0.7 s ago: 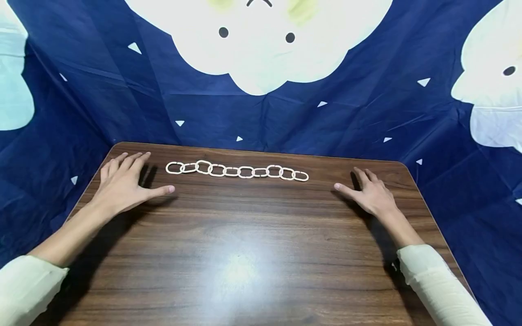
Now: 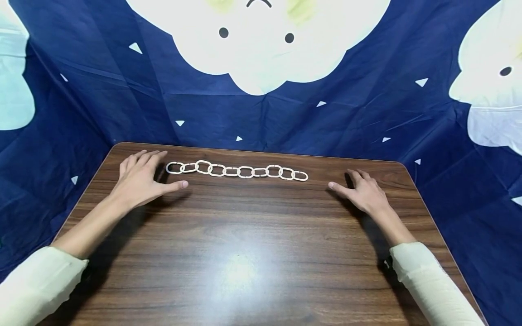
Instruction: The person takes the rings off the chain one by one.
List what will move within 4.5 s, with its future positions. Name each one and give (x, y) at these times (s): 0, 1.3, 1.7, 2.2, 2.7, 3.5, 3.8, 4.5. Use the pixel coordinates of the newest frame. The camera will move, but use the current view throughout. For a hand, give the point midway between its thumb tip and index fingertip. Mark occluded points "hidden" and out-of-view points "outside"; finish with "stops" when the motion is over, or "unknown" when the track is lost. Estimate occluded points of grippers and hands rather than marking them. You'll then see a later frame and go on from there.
left hand: (167, 168) (194, 164) (200, 162) (208, 163) (217, 160) (227, 163) (234, 165) (243, 166)
right hand: (334, 176) (323, 178) (320, 178) (316, 177) (314, 178) (312, 177) (310, 176) (305, 177)

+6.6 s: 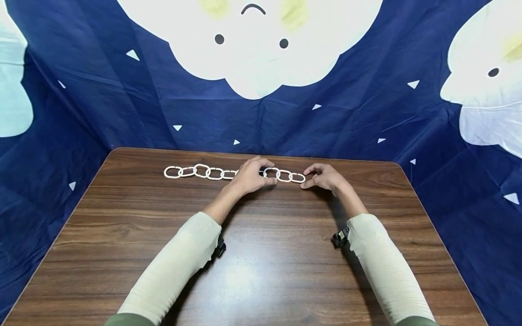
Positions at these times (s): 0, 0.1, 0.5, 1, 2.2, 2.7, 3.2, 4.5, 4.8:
white oval plastic ring: (298, 178) (298, 178) (298, 178) (298, 177) (296, 180) (294, 180) (293, 179) (278, 180) (278, 182)
right hand: (296, 181) (296, 181) (295, 181) (295, 180) (296, 180) (293, 179) (292, 178) (272, 180) (273, 180)

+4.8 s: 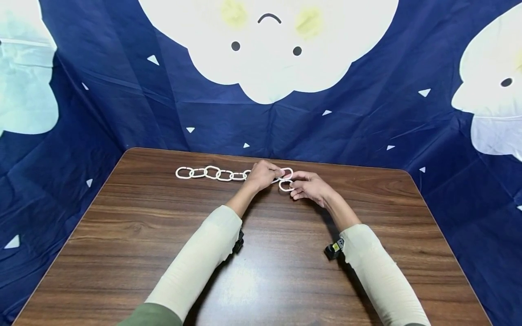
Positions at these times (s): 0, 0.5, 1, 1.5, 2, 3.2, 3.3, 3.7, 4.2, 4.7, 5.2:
white oval plastic ring: (287, 186) (293, 191) (309, 187) (323, 179) (322, 179) (322, 179) (322, 179) (322, 179) (321, 179) (321, 179) hidden
white oval plastic ring: (285, 174) (287, 178) (287, 180) (285, 183) stops
left hand: (277, 172) (279, 177) (279, 178) (279, 180) (279, 181) (275, 173) (274, 172) (273, 172) (270, 174) (270, 180) (267, 187)
right hand: (281, 184) (289, 188) (308, 185) (321, 179) (320, 180) (320, 179) (321, 179) (321, 179) (320, 177) (317, 178) (306, 179)

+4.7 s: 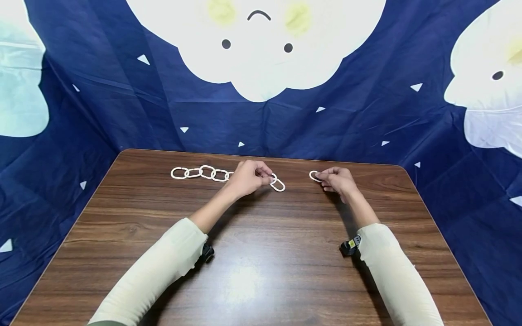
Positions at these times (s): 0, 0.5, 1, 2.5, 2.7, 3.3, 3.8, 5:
left hand: (265, 178) (262, 185) (260, 189) stops
right hand: (312, 175) (301, 176) (286, 179) (277, 182) (277, 181) (280, 184) (279, 181) (273, 173)

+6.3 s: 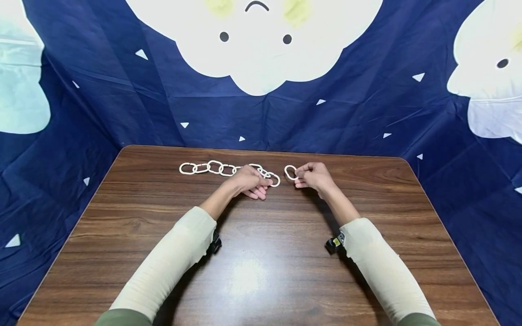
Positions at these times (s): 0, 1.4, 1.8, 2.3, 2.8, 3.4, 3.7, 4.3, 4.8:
white oval plastic ring: (291, 173) (314, 183) (320, 182) stops
left hand: (262, 187) (260, 182) (257, 175) (253, 166) (252, 162) (255, 158) (256, 158) (257, 161) (259, 167)
right hand: (288, 173) (313, 183) (318, 182) (319, 182) (312, 181) (298, 183) (292, 185) (281, 185) (272, 184)

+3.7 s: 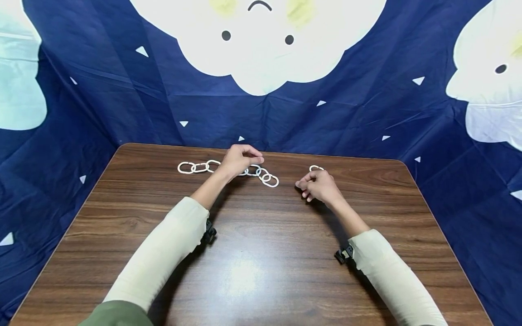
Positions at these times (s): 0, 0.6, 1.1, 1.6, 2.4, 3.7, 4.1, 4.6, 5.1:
white oval plastic ring: (270, 181) (270, 181) (270, 181) (270, 180) (277, 175) (278, 169) (279, 170) (276, 175) (270, 177)
left hand: (256, 159) (256, 161) (258, 168) (258, 170) stops
right hand: (291, 185) (280, 186) (271, 184) (268, 180) (278, 176) (277, 168) (277, 168) (271, 171) (264, 172)

